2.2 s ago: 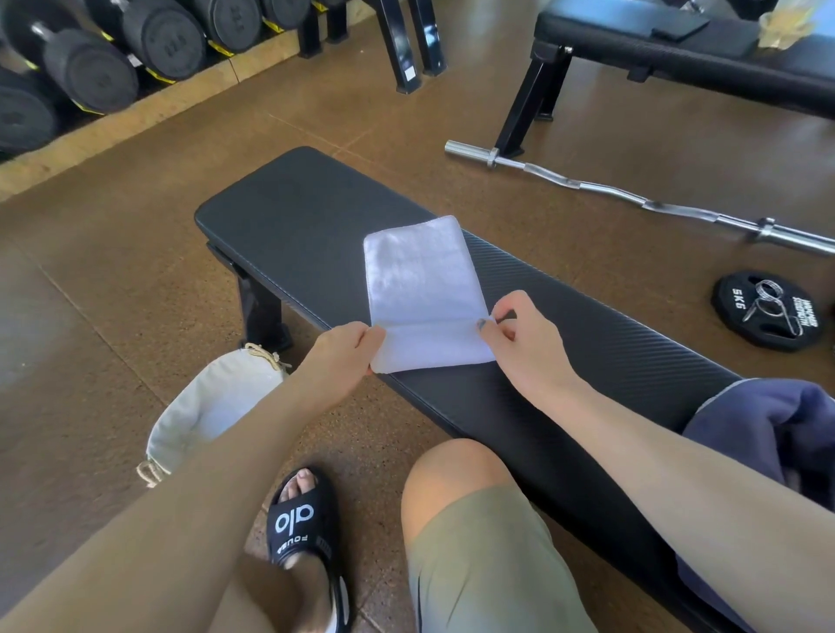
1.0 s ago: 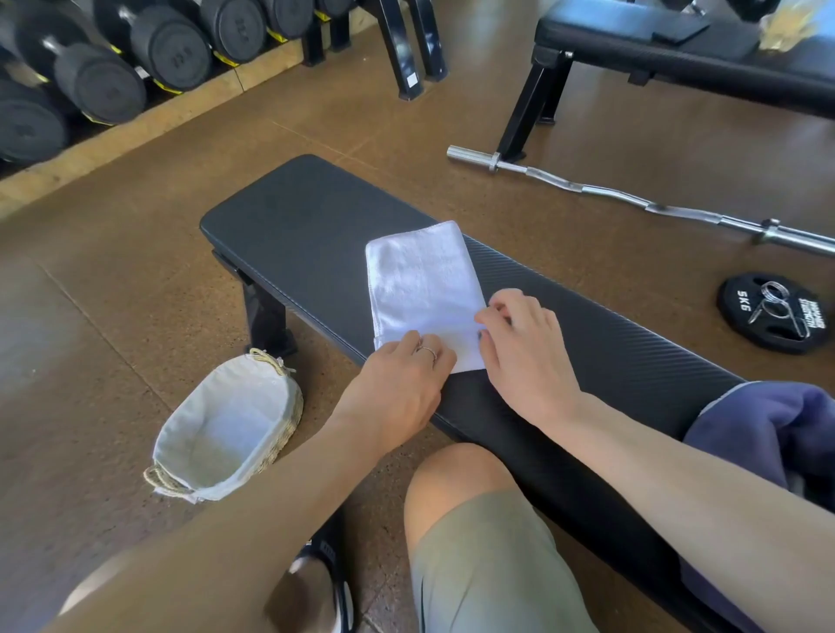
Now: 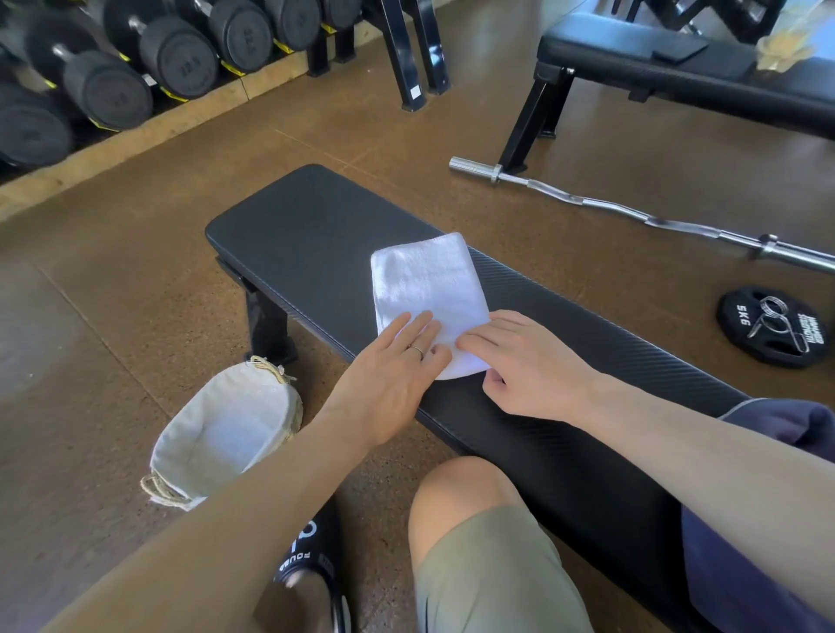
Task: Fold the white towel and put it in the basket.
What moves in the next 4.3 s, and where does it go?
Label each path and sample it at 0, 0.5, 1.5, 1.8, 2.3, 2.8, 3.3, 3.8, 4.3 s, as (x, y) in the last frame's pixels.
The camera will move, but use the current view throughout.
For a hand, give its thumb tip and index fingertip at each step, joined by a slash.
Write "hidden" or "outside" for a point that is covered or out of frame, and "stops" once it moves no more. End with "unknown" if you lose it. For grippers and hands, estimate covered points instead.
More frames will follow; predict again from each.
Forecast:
white towel: (429, 300) (427, 303) (429, 302) (431, 296) (429, 291) (429, 289) (431, 287) (426, 280) (428, 277)
left hand: (409, 379)/(429, 353) (418, 377)/(441, 339) (411, 372)/(427, 344) (403, 345)/(402, 320) (399, 300)/(377, 333) (396, 293)/(362, 323) (394, 300)/(383, 283) (414, 341)/(418, 313) (393, 337)/(417, 291)
right hand: (500, 364)/(471, 352) (497, 373)/(469, 351) (496, 360)/(470, 342) (487, 338)/(466, 306) (470, 301)/(474, 320) (478, 306)/(501, 325) (474, 300)/(489, 291) (477, 305)/(466, 298) (483, 319)/(464, 314)

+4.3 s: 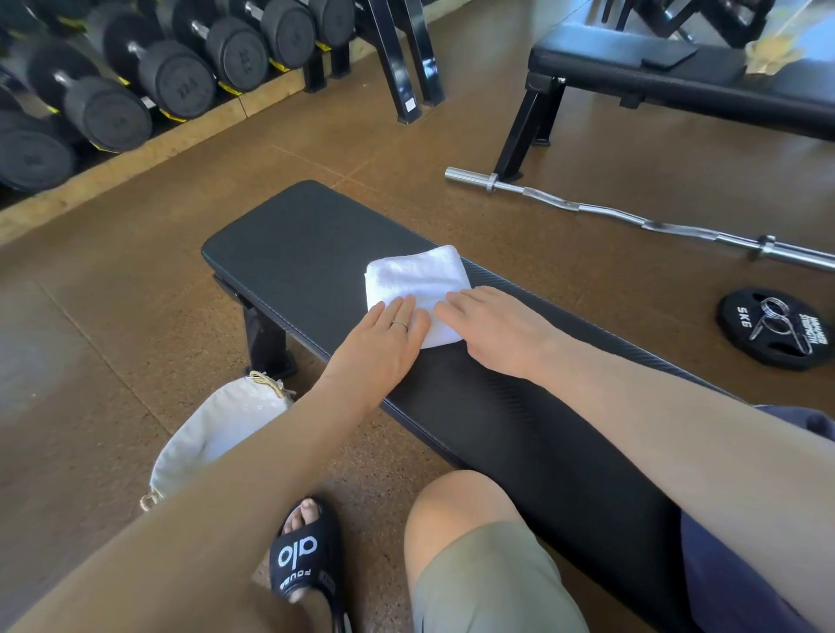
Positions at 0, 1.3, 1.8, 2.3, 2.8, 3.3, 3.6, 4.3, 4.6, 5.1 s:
white towel: (420, 290) (431, 336) (425, 324) (429, 324) (439, 319) (413, 326) (386, 349) (199, 432) (182, 464) (219, 437)
left hand: (387, 350)/(410, 303) (397, 376)/(415, 335) (385, 311)/(386, 309) (378, 324)/(398, 291) (412, 349)/(408, 314) (403, 342)/(397, 321) (383, 346)/(376, 358) (224, 413)/(212, 402) (192, 480)/(195, 437) (216, 458)/(218, 413)
right hand: (476, 330)/(457, 326) (480, 355)/(458, 340) (462, 303)/(487, 320) (459, 298)/(470, 291) (447, 335)/(452, 311) (425, 345)/(447, 331) (407, 368)/(439, 364) (181, 494)/(204, 494) (206, 433)/(168, 406) (225, 455)/(236, 430)

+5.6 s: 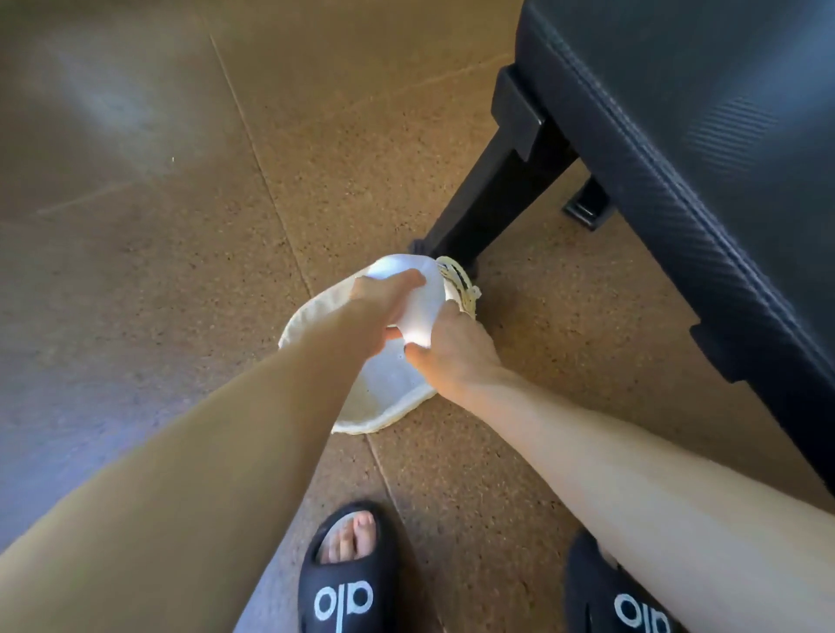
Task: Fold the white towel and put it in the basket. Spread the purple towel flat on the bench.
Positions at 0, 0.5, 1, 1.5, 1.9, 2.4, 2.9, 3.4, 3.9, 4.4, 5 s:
white towel: (416, 295) (412, 302) (413, 297) (419, 302) (423, 299) (423, 301) (424, 316) stops
left hand: (427, 274)/(402, 286) (422, 298)/(411, 307) (431, 290)/(399, 307) (410, 270)/(403, 307) (405, 298)/(400, 283) (420, 316)/(413, 297) (430, 291)/(433, 274) unknown
right hand: (411, 338)/(444, 313) (410, 342)/(431, 299) (421, 343)/(428, 301) (425, 341)/(442, 310) (429, 338)/(445, 309) (430, 332)/(443, 314) (448, 334)/(446, 299) unknown

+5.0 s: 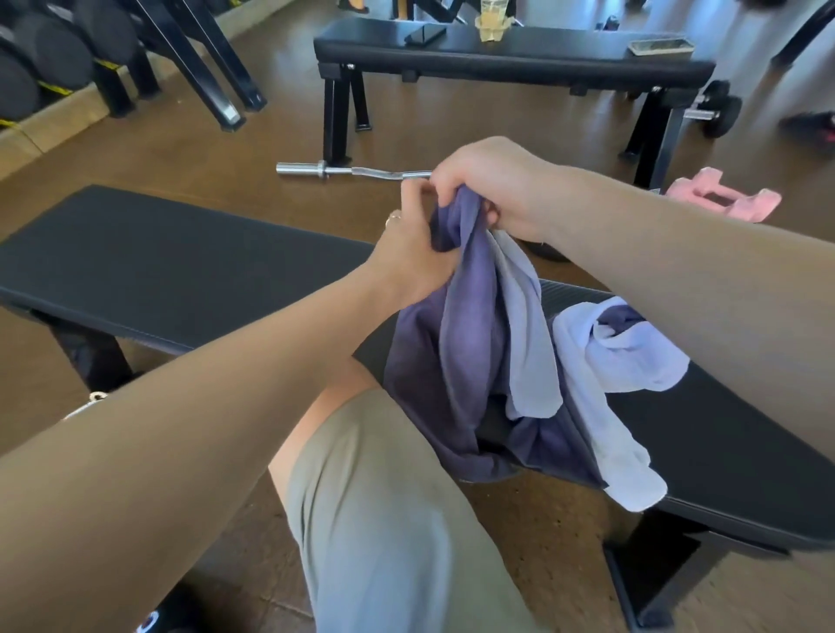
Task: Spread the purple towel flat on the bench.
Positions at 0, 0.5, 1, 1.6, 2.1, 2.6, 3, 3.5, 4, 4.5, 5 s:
purple towel: (450, 339) (434, 324) (398, 289) (357, 253) (300, 237) (205, 248) (226, 257) (198, 292) (173, 313) (176, 100) (239, 269)
light gray towel: (527, 333) (516, 332) (536, 342) (512, 357) (493, 356) (419, 345) stops
left hand: (470, 239)/(437, 202) (418, 208)/(434, 220) (297, 147)/(334, 164) (183, 68)/(248, 107) (113, 49)/(167, 81) (188, 103)/(212, 122) (148, 219)/(135, 210) (134, 205)/(109, 216) (54, 275)/(27, 290) outside (55, 321)/(71, 312)
right hand: (443, 204)/(455, 203) (469, 266)/(453, 259) (519, 268)/(529, 278) (475, 316)/(476, 314) (417, 333)/(426, 334) (202, 222)/(205, 179) (264, 142)/(262, 156) (208, 213)/(199, 217) (269, 254)/(265, 255) (242, 67)/(246, 64) (268, 340)/(269, 332)

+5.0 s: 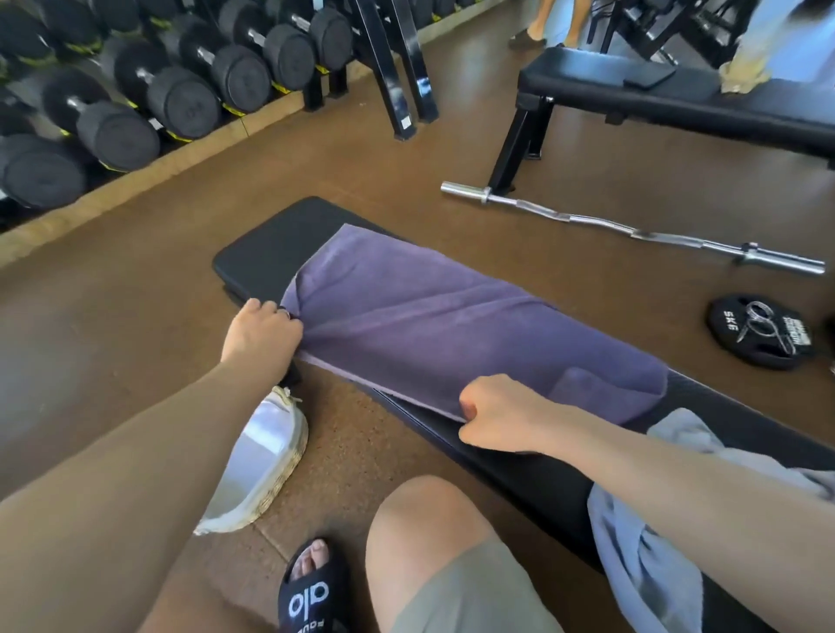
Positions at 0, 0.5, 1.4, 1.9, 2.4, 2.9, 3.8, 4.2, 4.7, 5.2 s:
purple towel: (457, 333) (458, 339) (417, 346) (429, 319) (432, 326) (436, 339) (428, 333) (430, 334) (425, 344) (431, 341)
left hand: (282, 338)/(292, 328) (343, 306)/(338, 277) (343, 274)/(347, 250) (352, 271)/(337, 242) (465, 422)/(448, 378) (492, 470)/(480, 398) (520, 499)/(518, 381) (557, 520)/(549, 476) (552, 536)/(537, 513) (477, 431)/(454, 356)
right hand: (480, 427)/(489, 422) (405, 349)/(395, 325) (368, 267)/(371, 244) (413, 346)/(412, 332) (493, 434)/(503, 439) (523, 449)/(528, 457) (554, 341)/(561, 322) (517, 365)/(517, 333) (516, 375)/(516, 339) (549, 327)/(556, 313)

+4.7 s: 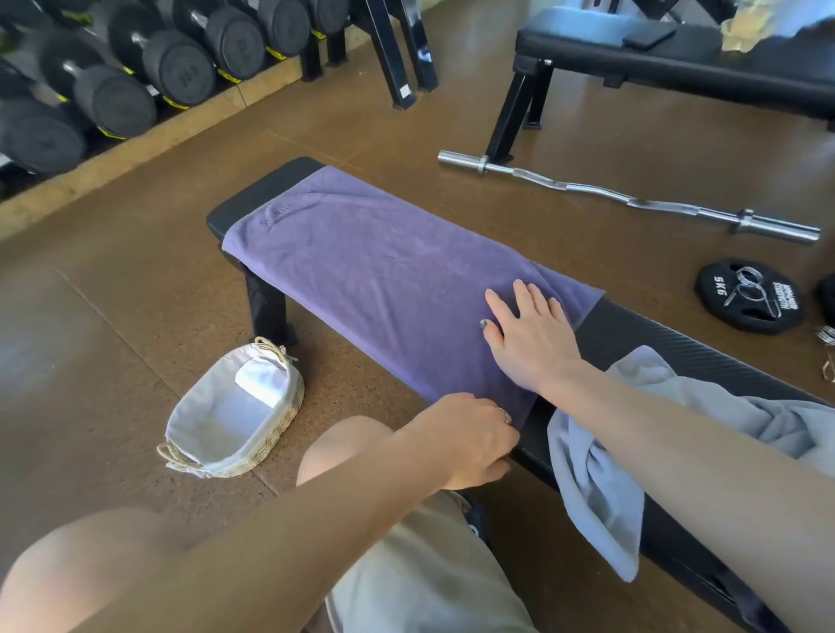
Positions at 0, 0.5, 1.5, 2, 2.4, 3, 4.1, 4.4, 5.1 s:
purple towel: (404, 290) (412, 289) (412, 285) (411, 282) (421, 293) (407, 307) (386, 291) stops
left hand: (513, 455)/(502, 440) (451, 369)/(432, 303) (548, 400)/(529, 365) (547, 404)/(527, 367) (427, 314)/(423, 277) (320, 227)/(312, 208) (239, 233)/(233, 258) (229, 236)/(236, 249) (301, 221)/(285, 203)
right hand: (489, 319)/(493, 288) (523, 275)/(532, 264) (614, 290)/(612, 280) (555, 268)/(560, 267) (468, 274)/(475, 250) (356, 213)/(358, 200) (324, 179)/(326, 166) (333, 175)/(334, 160) (306, 189)/(300, 175)

